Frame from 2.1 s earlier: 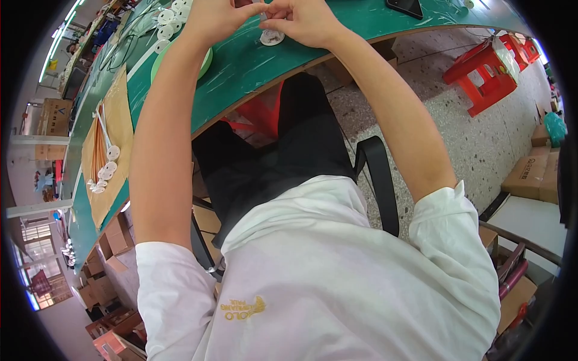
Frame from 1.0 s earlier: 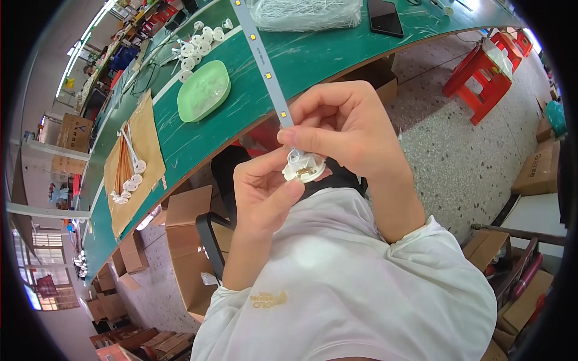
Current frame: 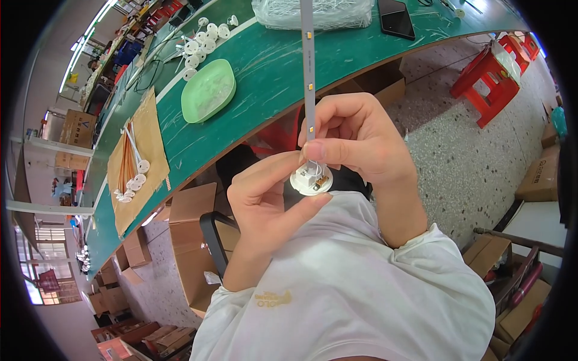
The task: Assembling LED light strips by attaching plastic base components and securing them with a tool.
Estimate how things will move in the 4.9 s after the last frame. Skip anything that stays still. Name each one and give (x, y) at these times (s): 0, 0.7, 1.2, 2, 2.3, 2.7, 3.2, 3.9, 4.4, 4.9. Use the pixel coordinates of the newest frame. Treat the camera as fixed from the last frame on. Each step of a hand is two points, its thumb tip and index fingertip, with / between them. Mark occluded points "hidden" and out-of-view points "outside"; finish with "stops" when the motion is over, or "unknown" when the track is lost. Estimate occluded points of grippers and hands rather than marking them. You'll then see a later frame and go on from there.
LED strip with round white base: (310, 86) (245, 65) (202, 71) (176, 99) (174, 102) (165, 102) (146, 80) (141, 88) (142, 87) (144, 82)
left hand: (327, 200)/(313, 153) (260, 154)/(281, 128) (237, 152)/(236, 126) (183, 151)/(203, 129) (189, 158)/(198, 133) (192, 150)/(184, 123) (157, 82)/(162, 72) (175, 92)/(171, 79) (175, 93)/(168, 79) (178, 97)/(167, 84)
right hand: (310, 151)/(313, 140) (295, 145)/(297, 113) (236, 135)/(231, 122) (198, 134)/(196, 122) (210, 139)/(197, 131) (197, 140)/(186, 132) (220, 83)/(213, 85) (231, 94)/(225, 95) (193, 87)/(188, 86) (181, 87)/(176, 80)

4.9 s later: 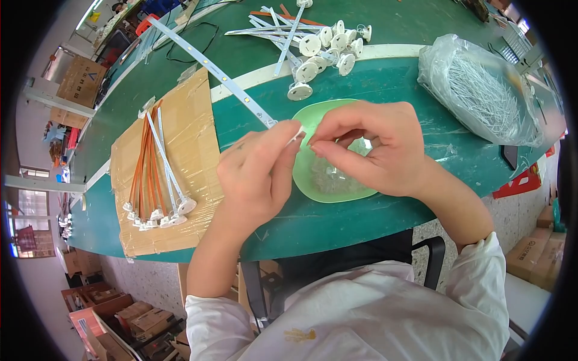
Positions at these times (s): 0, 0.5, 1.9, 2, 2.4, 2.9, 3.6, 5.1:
LED strip with round white base: (228, 83) (228, 86) (216, 133) (215, 136) (216, 148) (228, 150) (179, 152) (186, 145)
LED strip with round white base: (290, 37) (290, 37) (290, 37) (290, 37) (290, 37) (290, 37) (290, 37) (282, 3)
left hand: (295, 144)/(294, 123) (297, 147)/(280, 123) (288, 145)/(282, 100) (291, 148)/(286, 103) (296, 154)/(284, 106) (303, 163)/(294, 116) (210, 161)/(214, 142) (333, 144)/(337, 104)
right hand: (324, 144)/(321, 129) (318, 151)/(323, 138) (327, 141)/(326, 137) (328, 138)/(328, 134) (329, 142)/(325, 139) (326, 148)/(320, 140) (323, 31)/(314, 27) (379, 70)/(371, 41)

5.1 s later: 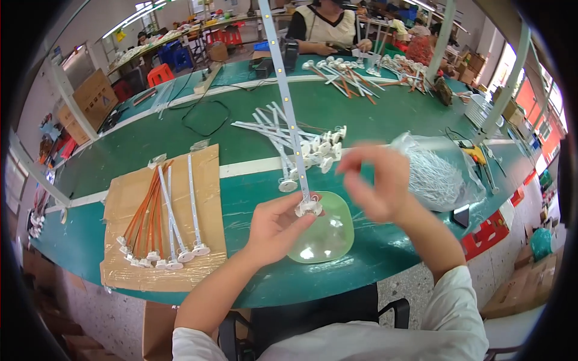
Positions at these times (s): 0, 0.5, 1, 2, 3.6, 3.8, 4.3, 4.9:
LED strip with round white base: (288, 108) (290, 148) (325, 183) (316, 184) (291, 167) (290, 167) (279, 173) (258, 174)
left hand: (313, 220)/(318, 193) (312, 227)/(314, 201) (325, 244)/(331, 220) (320, 235)/(322, 211) (303, 219)/(309, 200) (299, 213)/(303, 191) (300, 207)/(292, 178) (288, 192)/(288, 184)
right hand: (345, 174)/(342, 158) (318, 221)/(322, 212) (322, 212)/(320, 205) (320, 207)/(318, 200) (321, 214)/(319, 206) (319, 211)/(317, 205) (315, 208)/(310, 200) (307, 218)/(296, 204)

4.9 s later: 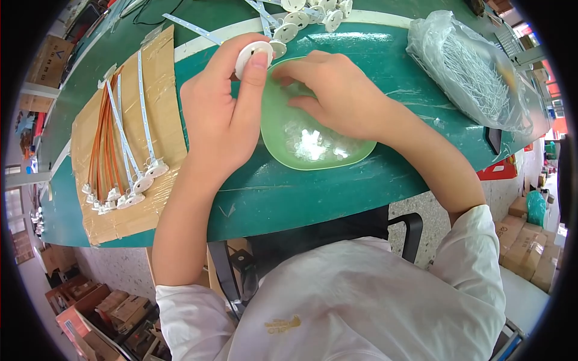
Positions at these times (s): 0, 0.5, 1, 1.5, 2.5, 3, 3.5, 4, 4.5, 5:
LED strip with round white base: (213, 38) (215, 39) (240, 30) (229, 31) (193, 66) (186, 74) (199, 85) (220, 47) (212, 20) (103, 143)
small clear plastic tab: hidden hidden (309, 86) (302, 83) (313, 74) (314, 75) (303, 88) hidden hidden hidden
left hand: (265, 56)/(267, 44) (274, 61)/(272, 48) (300, 94)/(307, 70) (289, 89)/(293, 66) (286, 88)/(290, 28) (284, 89)/(287, 31) (288, 98)/(284, 43) (289, 91)/(288, 47) (234, 65)/(244, 37) (109, 181)/(108, 161)
right hand: (303, 99)/(284, 78) (302, 99)/(290, 86) (320, 94)/(316, 82) (321, 87)/(314, 79) (328, 79)/(334, 72) (329, 82)/(330, 74) (316, 94)/(322, 89) (312, 89)/(301, 83) (334, 53)/(322, 46) (330, 57)/(317, 52)

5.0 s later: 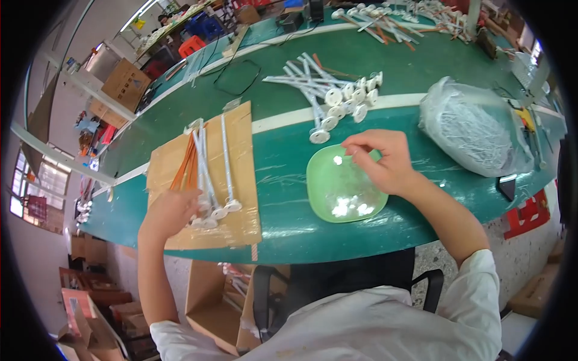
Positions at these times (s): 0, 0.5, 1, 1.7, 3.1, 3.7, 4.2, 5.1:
LED strip with round white base: (194, 176) (207, 163) stops
orange-backed LED strip with round white base: hidden hidden (328, 87) (374, 88) (293, 105) (303, 115) (340, 137) (344, 145)
left hand: (198, 202)/(201, 190) (300, 155)/(291, 148) (300, 153)/(289, 150) (340, 184)/(335, 148) (330, 184)/(341, 156) (323, 163)/(326, 138) (338, 189)/(346, 169) (330, 178)/(335, 169)
right hand: (356, 148)/(349, 145) (362, 93)/(359, 89) (370, 87)/(369, 84) (348, 128)/(350, 124) (354, 180)/(347, 179) (347, 163)/(341, 158) (339, 168)/(336, 156) (337, 169)/(339, 167)

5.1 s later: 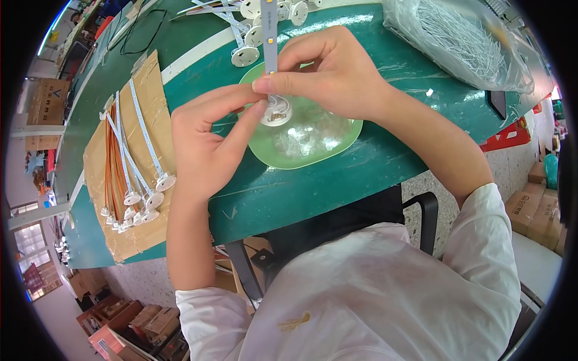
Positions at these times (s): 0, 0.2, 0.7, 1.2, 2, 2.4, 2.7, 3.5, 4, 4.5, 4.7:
orange-backed LED strip with round white base: (271, 52) (264, 57) (275, 51) (271, 54) (270, 50) (274, 48) (230, 43) (208, 54) (207, 48) (226, 44) (210, 45)
small clear plastic tab: hidden hidden hidden hidden hidden hidden hidden hidden (263, 84) (263, 97) (253, 102)
left hand: (261, 107)/(265, 91) (262, 110)/(268, 96) (235, 86)/(235, 81) (261, 102)/(260, 91) (265, 102)/(260, 94) (255, 96)/(242, 76) (266, 104)/(270, 81) (256, 89)/(254, 70) (252, 88)/(252, 68) (259, 99)/(257, 82) (252, 95)/(247, 78)
right hand: (268, 90)/(272, 86) (265, 96)/(270, 93) (265, 78)/(273, 78) (262, 84)/(274, 84) (263, 85)/(274, 84) (261, 77)/(264, 78) (262, 65)/(261, 65) (304, 100)/(295, 98) (283, 90)/(277, 85) (274, 100)/(277, 81) (272, 97)/(271, 84)

